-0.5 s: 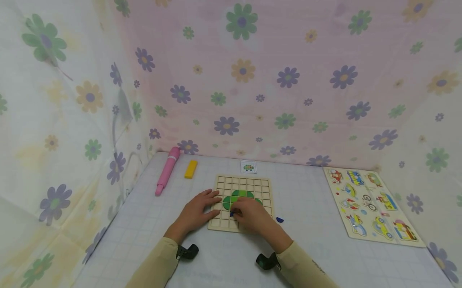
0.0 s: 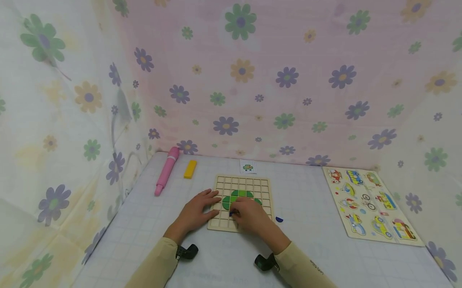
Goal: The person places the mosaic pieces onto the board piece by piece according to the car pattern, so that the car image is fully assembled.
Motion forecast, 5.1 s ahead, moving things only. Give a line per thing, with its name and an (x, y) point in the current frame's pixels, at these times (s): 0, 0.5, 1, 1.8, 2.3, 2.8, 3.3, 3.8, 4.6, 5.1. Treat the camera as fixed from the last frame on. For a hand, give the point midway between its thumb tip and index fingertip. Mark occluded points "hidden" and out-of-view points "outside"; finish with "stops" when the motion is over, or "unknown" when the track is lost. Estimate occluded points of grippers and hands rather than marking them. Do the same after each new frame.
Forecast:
blue semicircle mosaic piece: (279, 219) (279, 219) (279, 219) (279, 219) (278, 219) (278, 219) (277, 215) (270, 212) (251, 210) (242, 212)
right hand: (235, 216) (239, 212) (261, 207) (282, 216) (283, 222) (283, 222) (283, 218) (275, 215) (256, 214) (246, 216)

